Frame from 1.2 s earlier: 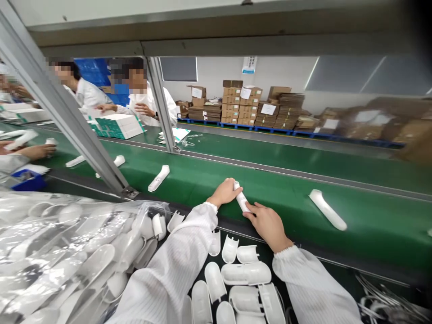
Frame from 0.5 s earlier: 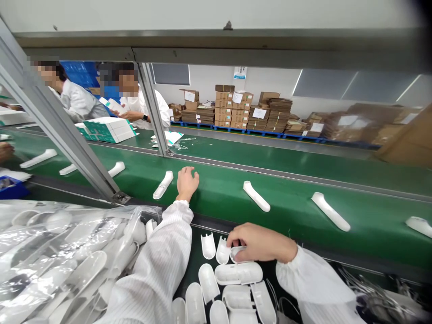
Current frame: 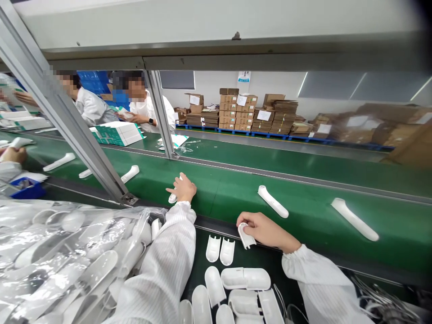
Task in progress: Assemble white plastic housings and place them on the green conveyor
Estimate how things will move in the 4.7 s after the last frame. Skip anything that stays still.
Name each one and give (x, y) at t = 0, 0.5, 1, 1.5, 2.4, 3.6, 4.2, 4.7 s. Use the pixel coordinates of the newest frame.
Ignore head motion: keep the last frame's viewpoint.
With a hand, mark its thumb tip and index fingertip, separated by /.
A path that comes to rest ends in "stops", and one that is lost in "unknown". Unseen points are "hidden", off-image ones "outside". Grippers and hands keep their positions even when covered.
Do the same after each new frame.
long white plastic housing: (176, 191) (212, 193) (228, 200) (234, 201) (309, 212) stops
long white plastic housing: (128, 176) (128, 176) (128, 176) (128, 176) (128, 176) (220, 203) (235, 208) (242, 205)
small white plastic cover: (246, 236) (234, 206) (231, 211) (236, 212) hidden hidden hidden hidden
small white plastic cover: (227, 252) (227, 252) (227, 252) (227, 252) (227, 252) (234, 211) (236, 215) (243, 211)
left hand: (191, 183)/(182, 174) (213, 183)/(209, 178) (227, 187)/(220, 186) (234, 188)/(228, 190) (226, 182)/(226, 186) (218, 187)/(212, 184) (227, 189)/(221, 188) (237, 190)/(230, 193)
right hand: (246, 229)/(238, 230) (239, 211)/(233, 203) (235, 218)/(229, 207) (239, 217)/(233, 209) (238, 216)/(243, 218) (238, 213)/(231, 205) (237, 218)/(229, 209) (245, 216)/(238, 207)

